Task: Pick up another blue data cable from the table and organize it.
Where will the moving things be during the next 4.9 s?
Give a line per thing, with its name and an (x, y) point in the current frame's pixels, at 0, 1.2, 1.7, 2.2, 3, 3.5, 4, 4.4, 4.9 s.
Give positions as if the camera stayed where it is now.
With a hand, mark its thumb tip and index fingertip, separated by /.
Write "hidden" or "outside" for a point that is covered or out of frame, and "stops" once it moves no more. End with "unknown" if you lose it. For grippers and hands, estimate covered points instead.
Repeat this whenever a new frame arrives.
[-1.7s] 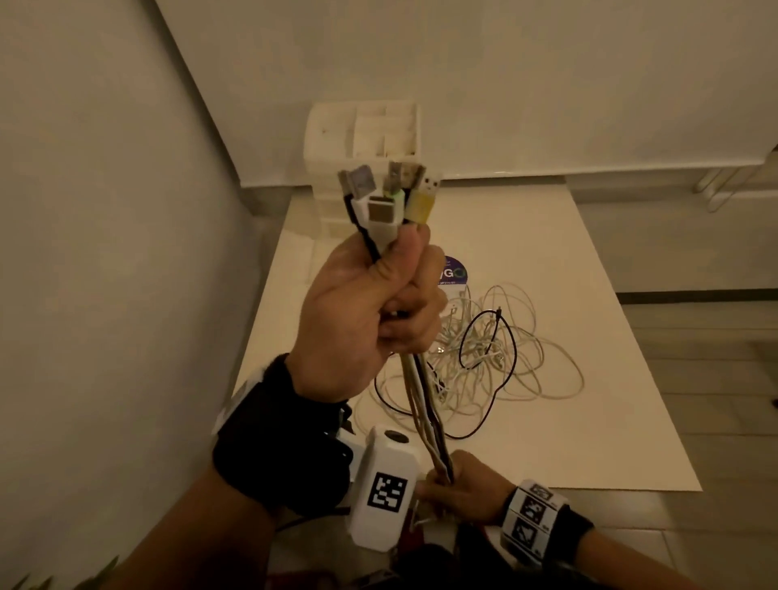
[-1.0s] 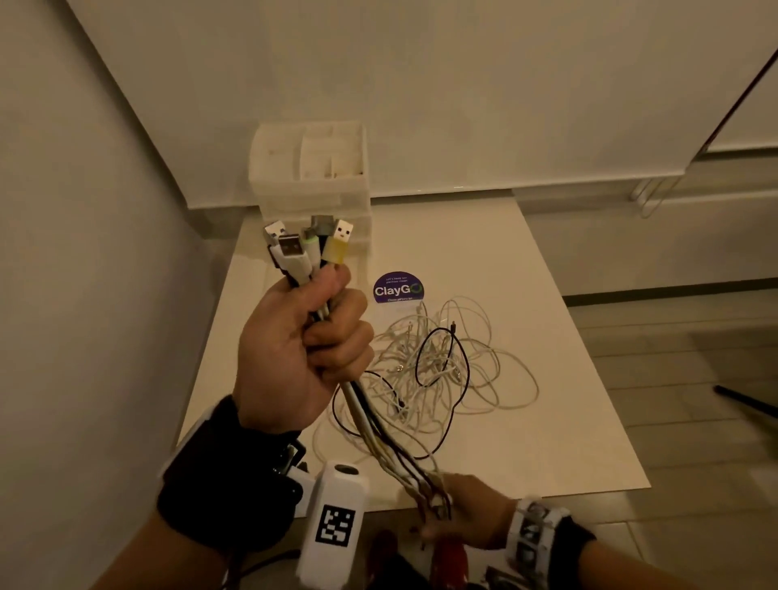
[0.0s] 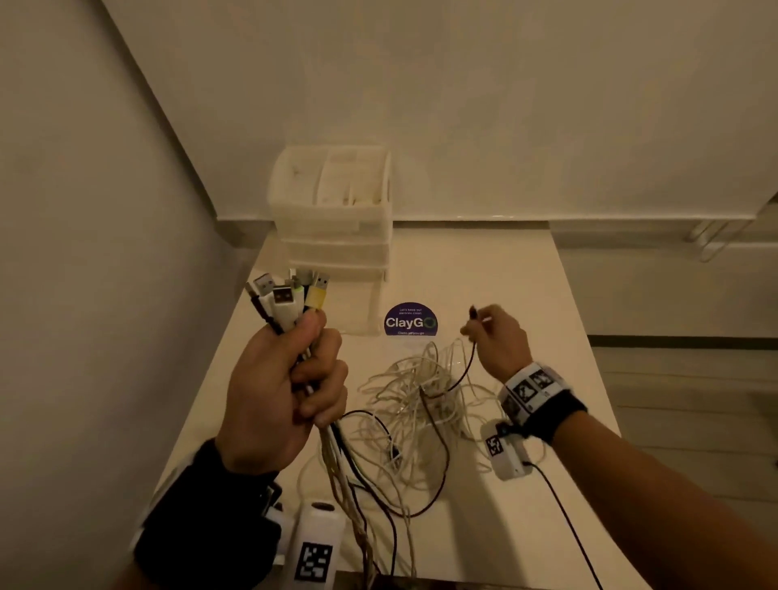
bundle of USB cables: (312, 377) (369, 291) (219, 212) (381, 310) (207, 244) (385, 320) (289, 278) (255, 295) (212, 319)
dark blue data cable: (440, 438) (393, 324) (393, 378) (399, 393) (341, 275) (293, 290) (376, 258) (343, 254) (258, 503)
left hand: (327, 310)/(298, 349) (390, 216)/(403, 234) (191, 124)/(216, 165) (444, 310)/(428, 307) (210, 181)/(225, 205) (415, 322)/(415, 318) (325, 229)/(318, 228) (285, 238)/(277, 230) (238, 272)/(217, 289)
right hand: (471, 323)/(473, 321) (396, 254)/(417, 251) (418, 322)/(413, 346) (408, 311)/(404, 323) (456, 346)/(450, 365) (441, 317)/(444, 339) (469, 341)/(464, 359) (467, 330)/(463, 344) unknown

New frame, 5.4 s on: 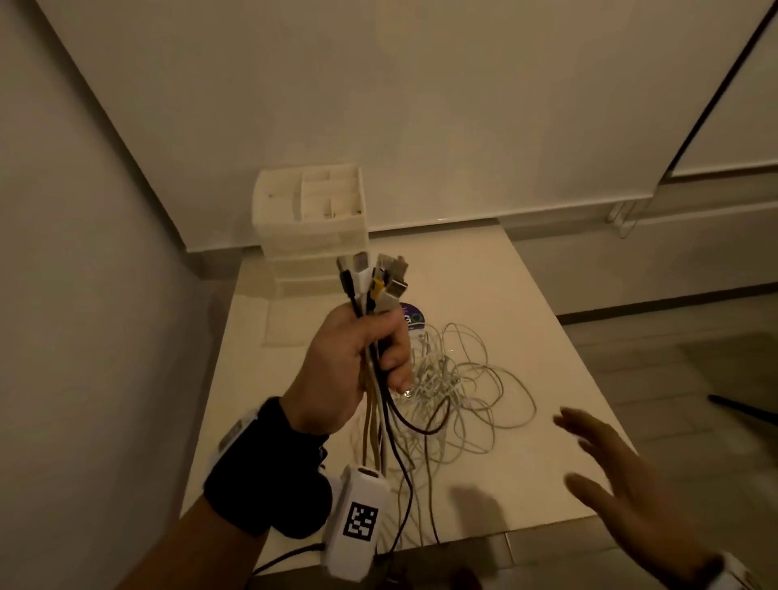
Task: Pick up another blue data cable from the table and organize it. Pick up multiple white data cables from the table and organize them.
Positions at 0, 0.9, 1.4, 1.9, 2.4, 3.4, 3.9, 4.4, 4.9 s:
bundle of USB cables: (371, 353) (348, 360) (368, 359) (403, 345) (403, 319) (403, 303) (307, 260) (408, 292) (330, 241)
dark blue data cable: (425, 431) (425, 483) (437, 474) (491, 410) (483, 364) (441, 378) (423, 359) (463, 398) (431, 351)
white data cable: hidden hidden hidden (480, 401) (456, 401) (437, 324) (392, 328) (450, 317) (408, 258)
tangle of white cables: (450, 387) (450, 387) (450, 387) (450, 387) (450, 387) (442, 358) (421, 362) (448, 353) (450, 356)
left hand: (397, 313)/(389, 341) (369, 312)/(344, 332) (408, 291)/(375, 329) (409, 279)/(387, 327) (403, 262)/(385, 312) (429, 255)/(434, 285) (281, 191)/(310, 244) (441, 278)/(444, 275) (358, 197)/(365, 203)
right hand: (571, 471)/(562, 393) (397, 534)/(428, 555) (405, 532)/(439, 553) (501, 409)/(490, 412) (461, 409)/(466, 412) (419, 290)/(429, 298) (431, 360)/(440, 381) (435, 289)/(437, 307) (448, 291)/(446, 318)

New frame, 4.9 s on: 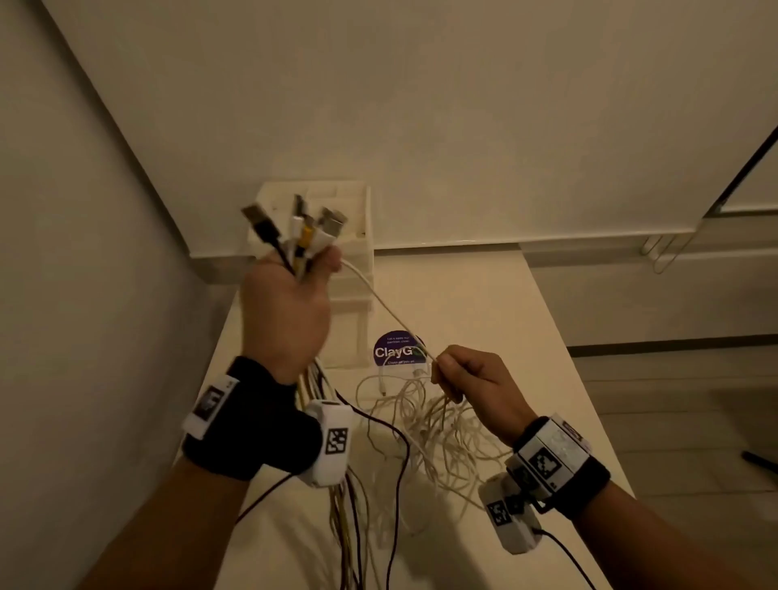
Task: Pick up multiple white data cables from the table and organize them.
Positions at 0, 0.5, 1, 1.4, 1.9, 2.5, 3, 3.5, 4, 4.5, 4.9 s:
bundle of USB cables: (300, 298) (361, 340) (336, 330) (196, 335) (404, 364) (342, 368) (357, 364) (323, 379) (188, 461) (183, 537) (253, 513)
dark blue data cable: (406, 444) (411, 446) (406, 489) (339, 444) (429, 510) (392, 484) (396, 473) (396, 492) (326, 576) outside outside
white data cable: (395, 316) (432, 345) (412, 339) (341, 336) (447, 397) (396, 383) (402, 380) (406, 348) (330, 551) outside hidden
tangle of white cables: (438, 432) (445, 426) (436, 434) (422, 436) (439, 438) (421, 436) (417, 436) (424, 429) (432, 443) stops
left hand: (338, 247)/(345, 255) (388, 319)/(396, 330) (361, 297)/(361, 299) (217, 270)/(216, 280) (433, 348)/(432, 348) (364, 332)/(365, 343) (381, 330)/(384, 336) (355, 345)/(357, 342) (231, 398)/(198, 438) (225, 482)/(179, 508) (277, 469)/(241, 518)
right hand: (443, 352)/(438, 384) (439, 340)/(446, 370) (437, 358)/(439, 385) (445, 369)/(449, 395) (440, 354)/(440, 374) (407, 379)/(404, 373) (407, 371)/(404, 369) (436, 364)/(432, 367) unknown

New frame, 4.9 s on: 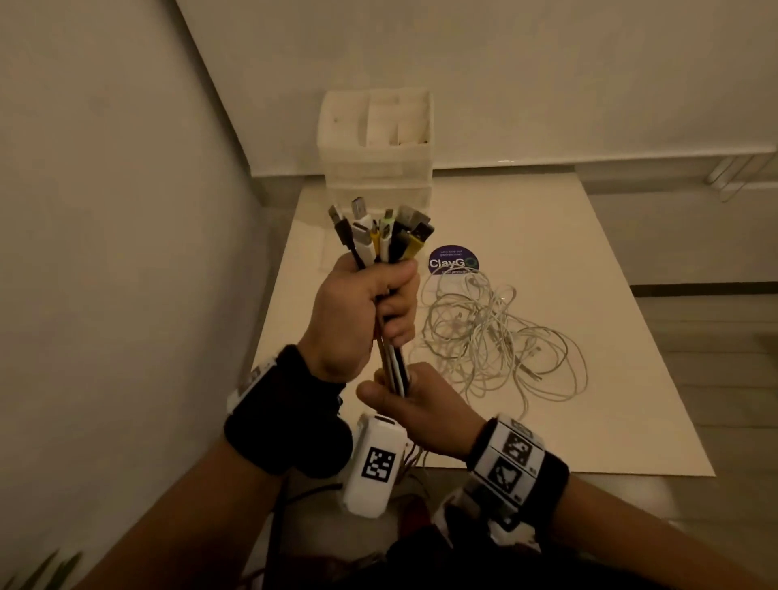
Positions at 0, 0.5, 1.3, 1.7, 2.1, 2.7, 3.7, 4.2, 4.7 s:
bundle of USB cables: (383, 310) (405, 307) (450, 280) (526, 274) (511, 284) (508, 235) (423, 154) (388, 113) (399, 120)
dark blue data cable: (401, 365) (443, 384) (556, 405) (635, 365) (603, 362) (568, 322) (529, 278) (513, 253) (520, 259)
white data cable: hidden hidden hidden (526, 363) (548, 299) (544, 230) (475, 219) (457, 209) (512, 259)
tangle of white cables: (486, 335) (486, 335) (486, 335) (486, 335) (499, 318) (532, 294) (491, 312) (486, 320) (483, 326)
left hand: (410, 265)/(389, 292) (438, 268)/(424, 285) (527, 211)/(516, 221) (542, 218)/(519, 243) (526, 221)/(511, 261) (547, 185)/(525, 204) (400, 75)/(432, 123) (340, 2)/(379, 62) (406, 3)/(399, 72)
right hand: (355, 387)/(390, 423) (418, 427)/(443, 466) (500, 473)/(497, 439) (541, 368)/(539, 364) (560, 300)/(559, 304) (537, 205)/(538, 200) (500, 272)/(495, 279) (516, 288)/(513, 294) (521, 288)/(512, 295)

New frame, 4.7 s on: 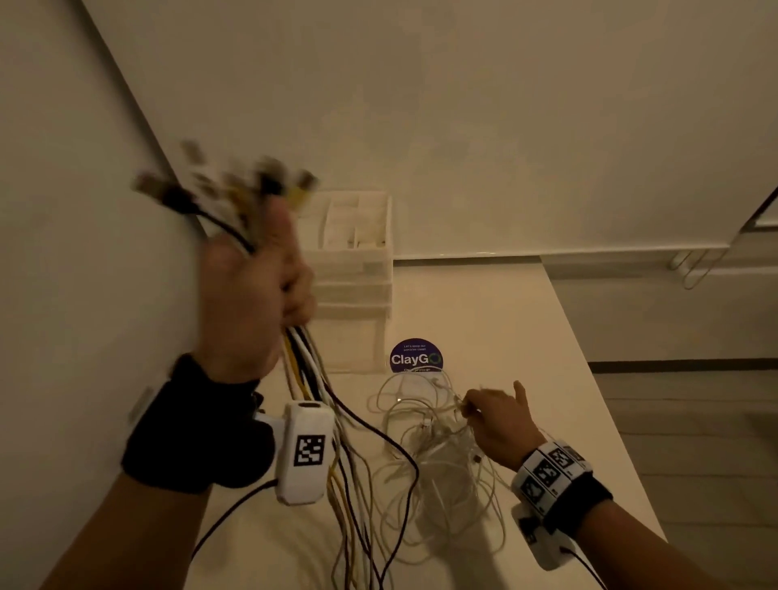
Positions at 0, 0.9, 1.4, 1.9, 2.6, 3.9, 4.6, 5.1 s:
bundle of USB cables: (282, 304) (393, 360) (313, 323) (207, 313) (430, 392) (245, 333) (272, 394) (201, 441)
dark blue data cable: (416, 468) (459, 507) (442, 465) (401, 432) (438, 555) (379, 471) (355, 544) outside
white data cable: (444, 408) (450, 352) (409, 328) (357, 329) (459, 416) (367, 317) (331, 447) (408, 524)
tangle of white cables: (435, 450) (463, 451) (457, 457) (448, 467) (469, 470) (440, 465) (443, 457) (443, 457)
left hand: (286, 196)/(282, 257) (423, 315)/(428, 331) (324, 250)/(331, 281) (190, 217)/(210, 245) (453, 386)/(463, 394) (271, 254)/(278, 284) (326, 340)/(321, 356) (269, 365)/(245, 400)
right hand: (474, 410)/(465, 417) (462, 386)/(457, 392) (476, 415)/(469, 413) (488, 425)/(481, 421) (467, 393)/(460, 403) (469, 391)/(467, 359) (355, 422)/(345, 348) outside

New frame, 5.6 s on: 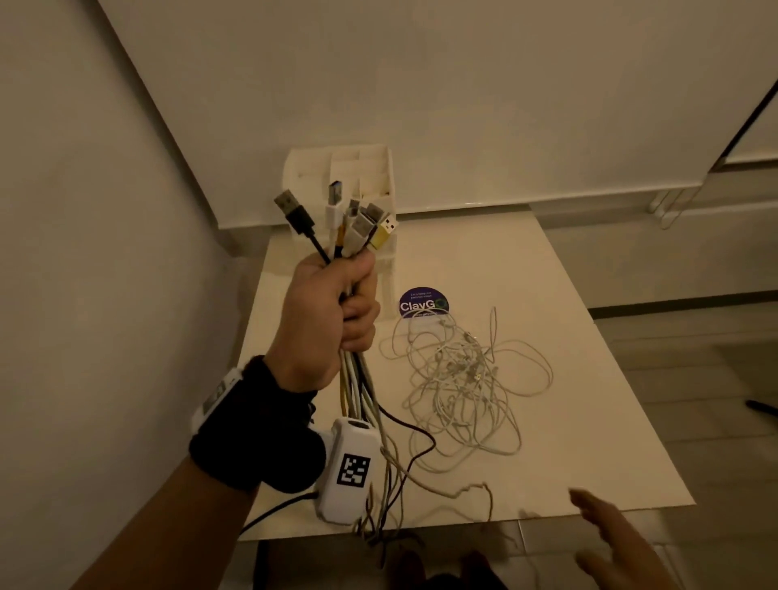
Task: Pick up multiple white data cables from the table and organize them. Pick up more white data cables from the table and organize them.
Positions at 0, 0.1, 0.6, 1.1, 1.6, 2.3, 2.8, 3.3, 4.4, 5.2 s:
bundle of USB cables: (350, 322) (376, 331) (388, 304) (379, 296) (414, 299) (411, 300) (420, 302) (418, 302) (448, 289) (412, 289)
dark blue data cable: (432, 442) (453, 446) (423, 383) (452, 412) (506, 401) (487, 366) (479, 361) (469, 373) (480, 368) (447, 382)
white data cable: (438, 489) (456, 481) hidden hidden hidden hidden hidden hidden hidden hidden
white data cable: hidden hidden hidden hidden hidden (488, 380) (495, 362) (482, 322) (473, 294) (455, 318)
tangle of white cables: (462, 377) (462, 377) (462, 377) (462, 377) (462, 377) (462, 377) (468, 351) (476, 335) (496, 315) (471, 325)
left hand: (368, 257)/(346, 299) (399, 266)/(375, 307) (406, 237)/(381, 267) (401, 236)/(364, 244) (401, 236)/(428, 240) (402, 249)/(409, 263) (413, 239)/(412, 260) (423, 239)/(418, 260) (461, 233)/(469, 270) (456, 266)/(459, 248)
right hand: (553, 545)/(555, 470) (509, 496)/(506, 406) (395, 433)/(426, 458) (424, 460)/(461, 491) (505, 465)/(472, 431) (495, 382)/(504, 389) (497, 362)/(499, 368) (494, 324)/(486, 301) (460, 267)/(483, 252) (489, 298)/(522, 321)

